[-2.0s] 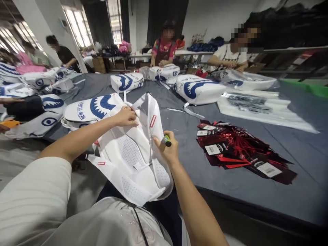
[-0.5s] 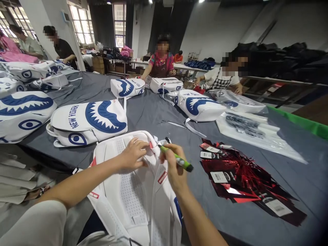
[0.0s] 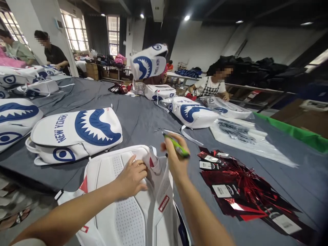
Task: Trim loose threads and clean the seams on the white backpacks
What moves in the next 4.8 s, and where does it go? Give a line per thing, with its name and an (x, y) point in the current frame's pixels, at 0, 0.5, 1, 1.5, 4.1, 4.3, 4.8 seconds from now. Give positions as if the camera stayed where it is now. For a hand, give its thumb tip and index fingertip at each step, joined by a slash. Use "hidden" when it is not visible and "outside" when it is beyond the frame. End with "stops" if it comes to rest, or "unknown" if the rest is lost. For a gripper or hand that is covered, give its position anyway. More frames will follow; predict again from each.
white backpack with shoulder straps: (131, 198) (129, 197) (128, 189) (128, 187) (135, 210) outside outside
green pen-shaped tool: (177, 146) (179, 198) (180, 208) (175, 196) (175, 215) outside outside
left hand: (148, 188)/(145, 180) (148, 187)/(146, 182) (151, 191)/(148, 193) (148, 187)/(147, 194) (145, 191)/(145, 181) (155, 219)/(152, 208) (147, 192)/(162, 171)
right hand: (164, 138)/(166, 135) (168, 189)/(167, 187) (165, 199)/(165, 196) (161, 191)/(161, 191) (164, 209)/(163, 192) (168, 230)/(163, 218) (160, 237)/(154, 223)

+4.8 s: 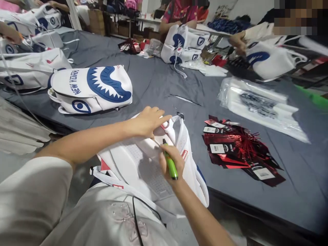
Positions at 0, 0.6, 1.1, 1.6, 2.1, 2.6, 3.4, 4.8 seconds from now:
white backpack with shoulder straps: (154, 167) (155, 161) (154, 154) (153, 151) (153, 152) (158, 156) (151, 159) (153, 157)
green pen-shaped tool: (170, 161) (174, 150) (170, 146) (168, 144) (169, 144) (157, 146) (146, 138) (146, 136)
left hand: (153, 134)/(169, 119) (159, 134)/(179, 122) (165, 132)/(176, 122) (166, 132)/(177, 121) (164, 133)/(178, 121) (138, 133)/(158, 113) (135, 133)/(151, 111) (131, 128)/(150, 113)
right hand: (161, 156)/(158, 148) (167, 149)/(166, 144) (164, 145)/(161, 140) (164, 143)/(160, 140) (164, 143)/(159, 139) (154, 148)/(151, 141) (141, 137)/(138, 133) (141, 134)/(138, 130)

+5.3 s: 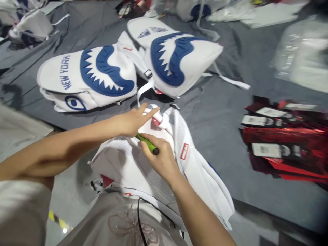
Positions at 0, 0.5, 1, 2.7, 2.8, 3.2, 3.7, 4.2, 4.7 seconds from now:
white backpack with shoulder straps: (161, 171) (142, 161) (154, 152) (138, 147) (137, 148) (147, 134) (150, 118) (150, 116) (149, 126)
green pen-shaped tool: (148, 143) (147, 144) hidden hidden hidden outside (224, 17) (201, 54) (197, 54)
white shark-print backpack: (174, 56) (174, 56) (174, 56) hidden (270, 109) (238, 63) stops
left hand: (131, 131)/(155, 109) (127, 124)/(146, 108) (125, 126)/(146, 109) (122, 133)/(149, 108) (122, 133)/(149, 108) (124, 133)/(148, 107) (128, 133)/(150, 105) (125, 130)/(148, 107) (123, 133)/(147, 107)
right hand: (140, 143)/(136, 138) (143, 143)/(142, 144) (270, 149)/(266, 135) unknown

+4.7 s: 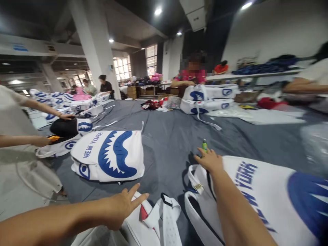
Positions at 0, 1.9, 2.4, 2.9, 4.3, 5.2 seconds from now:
white backpack with shoulder straps: (143, 226) outside outside outside outside outside
green pen-shaped tool: (204, 146) (149, 140) (150, 141) (150, 142) (164, 140) (171, 146)
left hand: (110, 224)/(147, 194) (131, 233)/(148, 193) (116, 219)/(147, 193) (124, 223)/(155, 200) (114, 220)/(148, 192) (115, 221)/(149, 193)
right hand: (197, 155)/(199, 149) (142, 134)/(143, 123) unknown

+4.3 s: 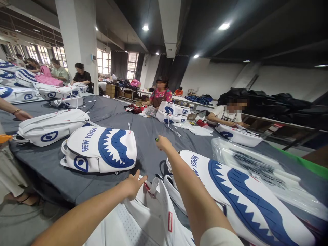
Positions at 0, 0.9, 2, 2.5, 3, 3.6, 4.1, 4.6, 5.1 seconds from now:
white backpack with shoulder straps: (143, 219) (143, 222) (142, 223) (141, 224) (140, 224) (141, 222) (147, 209) (149, 194) (151, 195)
green pen-shaped tool: (157, 139) (162, 143) (158, 150) (158, 150) (157, 149) (158, 150) (170, 140) (171, 145) (148, 165)
clear plastic bag of tags: hidden hidden hidden hidden hidden hidden (152, 124) (152, 124) (157, 153)
right hand: (154, 142)/(157, 141) (157, 146)/(160, 147) (154, 154)/(157, 153) (154, 153)/(157, 152) (153, 153)/(156, 153) (154, 153)/(157, 153) (169, 142)/(175, 134) (168, 147)/(171, 146) (147, 172)/(146, 157)

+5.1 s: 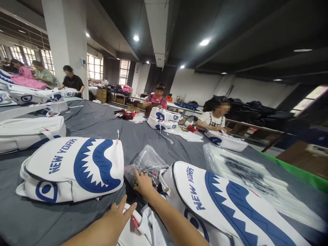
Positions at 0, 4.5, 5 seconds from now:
clear plastic bag of tags: (147, 167) (153, 197) (154, 199)
right hand: (136, 191)/(135, 171) (149, 204)/(152, 198) unknown

